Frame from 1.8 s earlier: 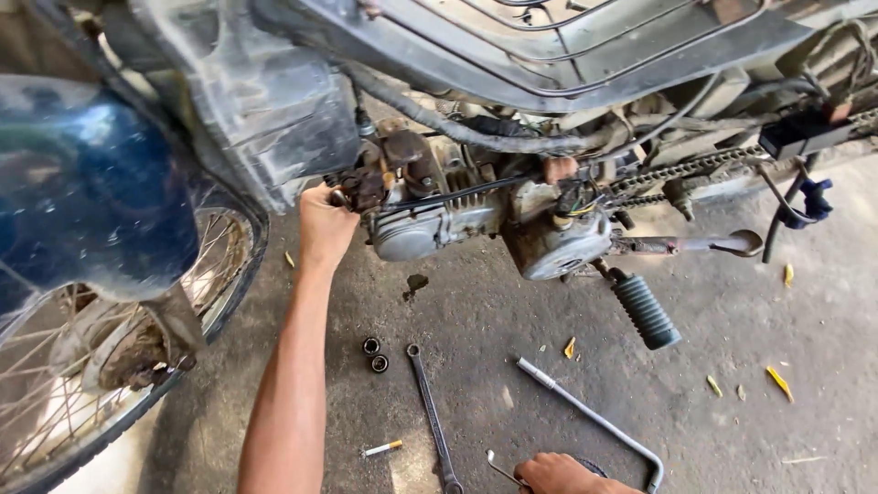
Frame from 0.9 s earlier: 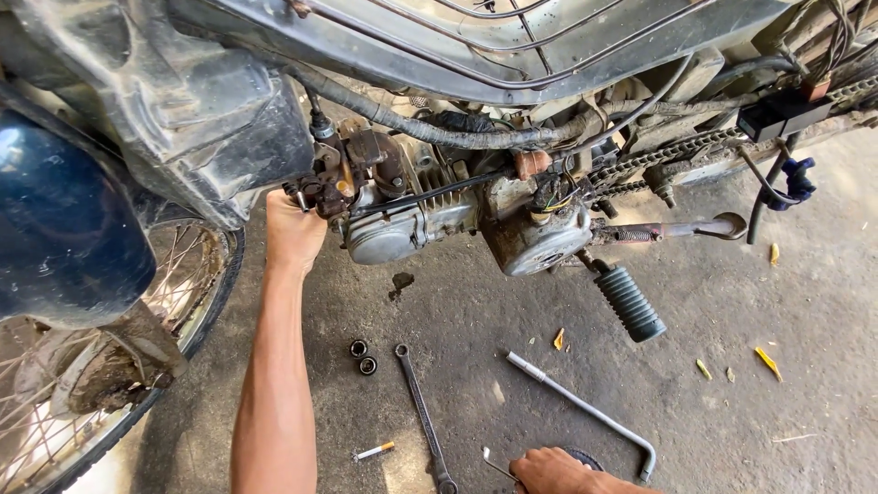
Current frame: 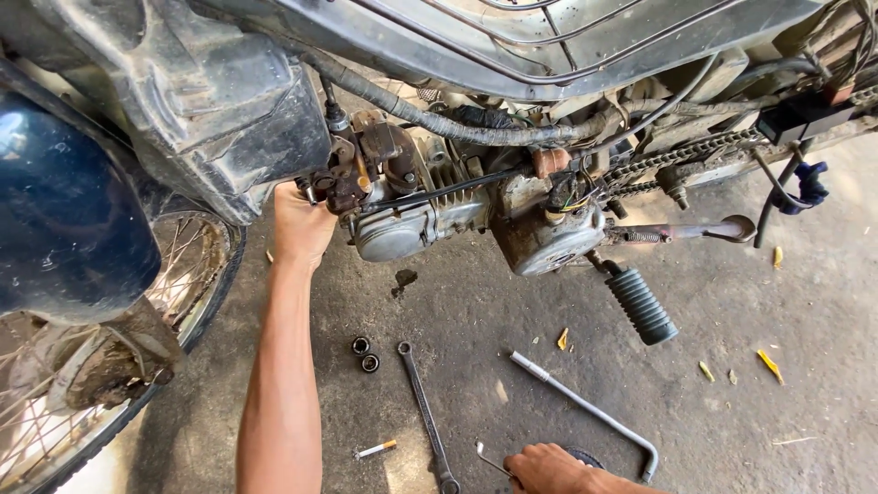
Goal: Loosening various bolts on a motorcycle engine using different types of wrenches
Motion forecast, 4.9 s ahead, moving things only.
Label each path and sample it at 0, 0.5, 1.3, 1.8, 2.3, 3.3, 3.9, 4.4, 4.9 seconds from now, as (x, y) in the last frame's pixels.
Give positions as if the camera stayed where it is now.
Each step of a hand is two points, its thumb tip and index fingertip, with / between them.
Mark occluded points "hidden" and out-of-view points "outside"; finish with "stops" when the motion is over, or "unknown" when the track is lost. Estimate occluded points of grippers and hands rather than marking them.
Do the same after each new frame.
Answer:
small offset ring wrench: (503, 471) (503, 470) (443, 355) (392, 244) (368, 223) (370, 224) (365, 225) (359, 225) (339, 236)
small L-shaped valve adjusting wrench: (309, 193) (314, 190) (300, 213) (269, 243) (304, 185) (323, 173) (334, 167) (324, 177) (310, 184)
left hand: (358, 184)/(354, 181) (364, 182)/(361, 181) (306, 234)/(296, 209) (275, 225)/(278, 205) (305, 189)/(306, 170) (316, 190)/(320, 169) (320, 184)/(327, 159) (320, 188)/(337, 176) (302, 195)/(322, 181)
right hand: (520, 479)/(522, 478) (520, 480)/(523, 479) (416, 368)/(406, 344) (373, 232)/(364, 226) (367, 227)/(363, 230) (372, 228)/(370, 232) (363, 228)/(364, 237) (361, 229)/(359, 241) (341, 241)/(334, 248)

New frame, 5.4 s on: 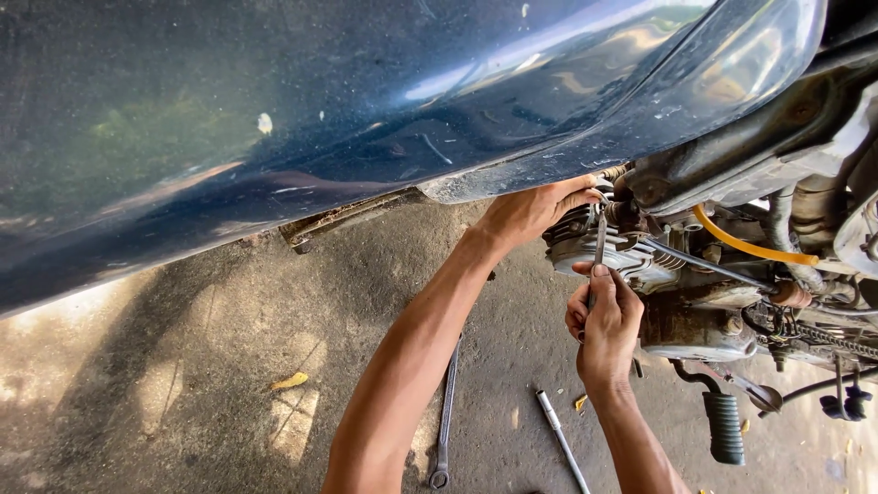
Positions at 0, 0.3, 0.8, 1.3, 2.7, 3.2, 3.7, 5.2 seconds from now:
small offset ring wrench: (598, 258) (599, 259) (591, 257) (579, 271) hidden hidden (557, 434) hidden
small L-shaped valve adjusting wrench: (594, 191) (599, 193) (596, 193) hidden (540, 282) (541, 286) (532, 299) (526, 235)
left hand: (590, 199)/(597, 181) (594, 200)/(599, 183) (590, 194)/(596, 192) (560, 199)/(570, 189) (542, 243)/(544, 244) (543, 247)/(543, 246) (530, 254)/(534, 250) (535, 239)/(541, 243)
right hand: (603, 269)/(572, 270) (602, 270)/(574, 271) (597, 265)/(567, 264) (578, 282)/(561, 285) unknown

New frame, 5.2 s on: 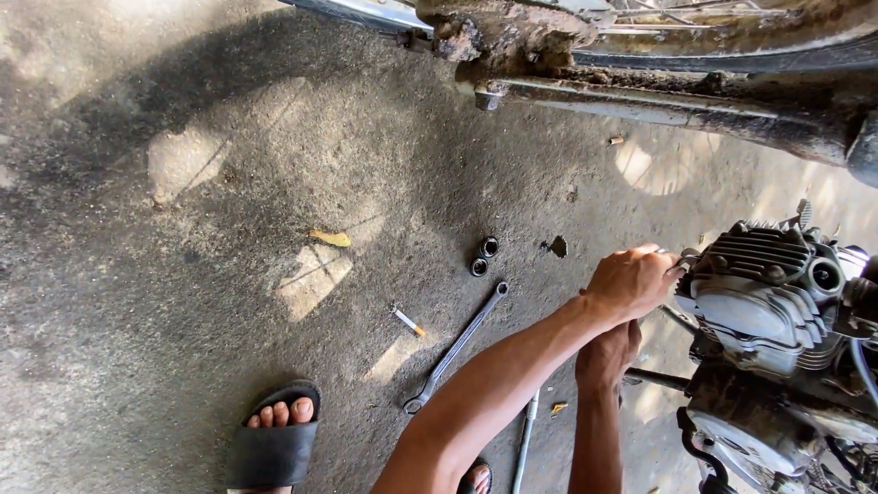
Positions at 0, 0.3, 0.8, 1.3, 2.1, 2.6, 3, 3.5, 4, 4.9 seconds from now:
small offset ring wrench: hidden (650, 292) (649, 298) (651, 295) (631, 283) (639, 295) (637, 301) (635, 301) (638, 305) (645, 306)
small L-shaped valve adjusting wrench: (667, 255) (563, 262) (672, 254) (686, 253) (679, 251) (677, 257) (677, 262) (677, 262) (673, 263) (686, 226)
left hand: (680, 266)/(672, 273) (604, 258)/(614, 233) (667, 255)/(673, 252) (683, 251)/(698, 248) (681, 250)/(712, 251) (674, 257)/(709, 256) (677, 264)/(706, 264) (676, 264)/(707, 265) (669, 262)/(702, 264) (671, 260)/(696, 261)
right hand: (626, 298)/(611, 304) (648, 304)/(619, 313) (648, 308)/(618, 320) (647, 306)/(618, 317) (629, 295)/(596, 306) (634, 307)/(603, 322) (632, 311)/(599, 326) (632, 313)/(600, 328) (636, 315)/(604, 330) (646, 318)/(617, 336)

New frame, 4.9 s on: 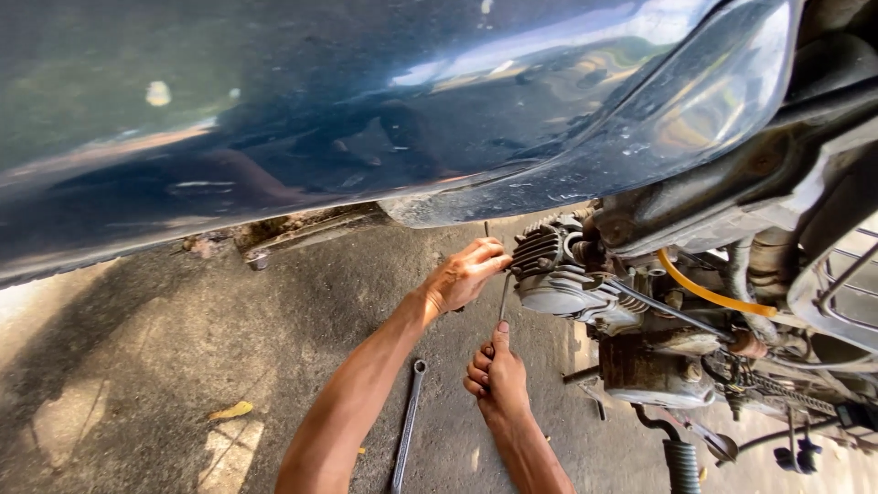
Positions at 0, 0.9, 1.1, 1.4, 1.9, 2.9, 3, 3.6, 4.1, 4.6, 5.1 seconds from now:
small offset ring wrench: (501, 316) (508, 312) (509, 311) (506, 286) (502, 290) (504, 297) (504, 297) (503, 302) (500, 315) stops
small L-shaped valve adjusting wrench: (487, 239) (488, 239) (488, 237) (491, 239) (491, 268) (494, 237) (494, 235) (495, 235) (495, 235) (490, 239) (471, 249)
left hand: (496, 270)/(510, 261) (496, 269)/(510, 258) (494, 269)/(510, 260) (493, 270)/(511, 262) (496, 270)/(511, 258) (499, 270)/(513, 261) (497, 271)/(511, 261) (493, 257)/(499, 259) (489, 259)/(490, 263) (491, 264)/(499, 263) (465, 249)/(480, 243)
right hand: (507, 325)/(494, 354) (520, 316)/(504, 319) (521, 314)/(501, 306) (516, 283)/(506, 272) (513, 283)/(500, 281) (515, 292)/(499, 286) (515, 292)/(499, 286) (513, 299)/(497, 292) (500, 327)/(483, 320) (485, 345)/(476, 334) (487, 340)/(475, 331)

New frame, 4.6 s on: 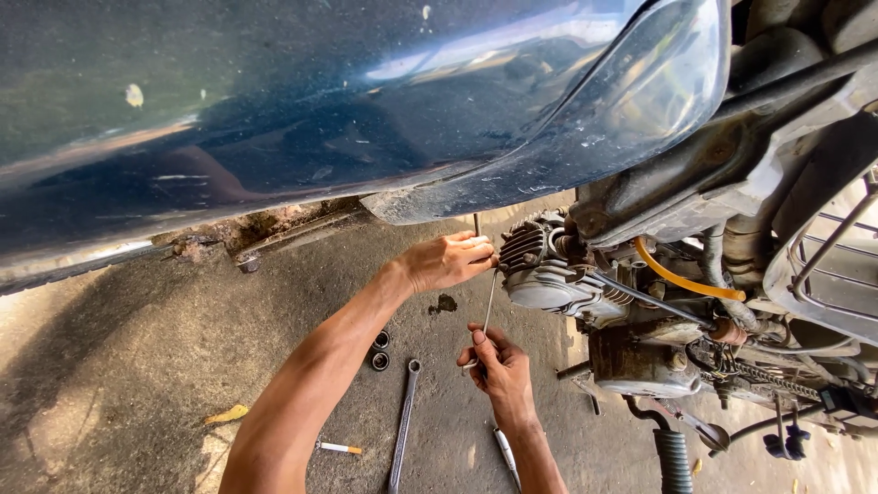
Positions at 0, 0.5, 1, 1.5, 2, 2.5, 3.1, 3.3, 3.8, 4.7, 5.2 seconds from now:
small offset ring wrench: (487, 317) (485, 312) (488, 321) (497, 440) (494, 452) (503, 324) (496, 314) stops
small L-shaped valve adjusting wrench: (477, 235) (459, 246) (476, 301) (479, 277) (472, 285) (435, 298) (475, 266) (491, 267) stops
left hand: (479, 259)/(488, 258) (454, 246)/(469, 239) (495, 260)/(504, 251) (502, 271)/(502, 257) (492, 280)/(490, 267) (441, 298)/(437, 293) (478, 268)/(482, 260) (496, 265)/(502, 256) stops
right hand: (477, 337)/(468, 327) (479, 332)/(467, 325) (480, 345)/(470, 338) (499, 483)/(500, 481) (496, 489)/(495, 490) (499, 349)/(503, 340) (481, 335)/(493, 316) (480, 332)/(489, 316) (483, 336)/(491, 320) (481, 334)/(488, 322) (482, 332)/(481, 335)

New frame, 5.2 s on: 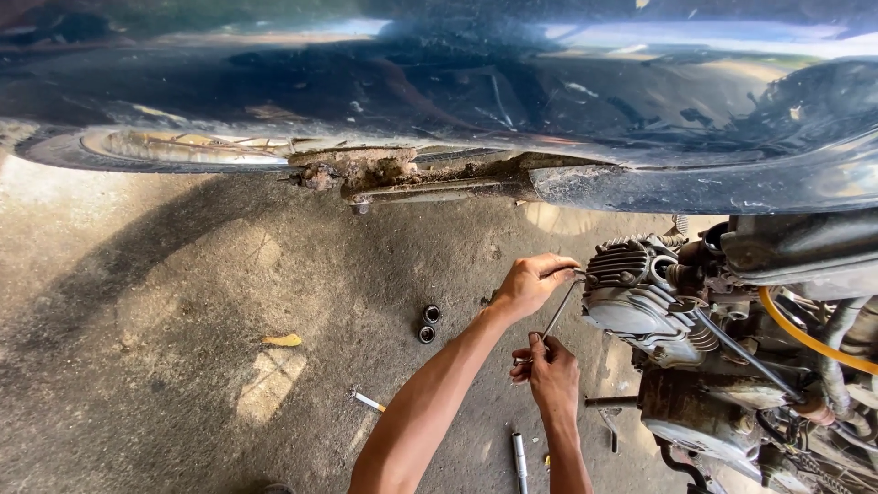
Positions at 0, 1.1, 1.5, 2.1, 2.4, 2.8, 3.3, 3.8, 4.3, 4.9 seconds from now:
right hand: (532, 337)/(528, 340) (522, 344)/(519, 345) (514, 342)/(508, 349) (517, 341)/(511, 346) (517, 338)/(511, 343) (517, 334)/(511, 342) (531, 346)/(513, 358) (557, 347)/(538, 365) (561, 347)/(541, 360) (553, 350)/(535, 358)

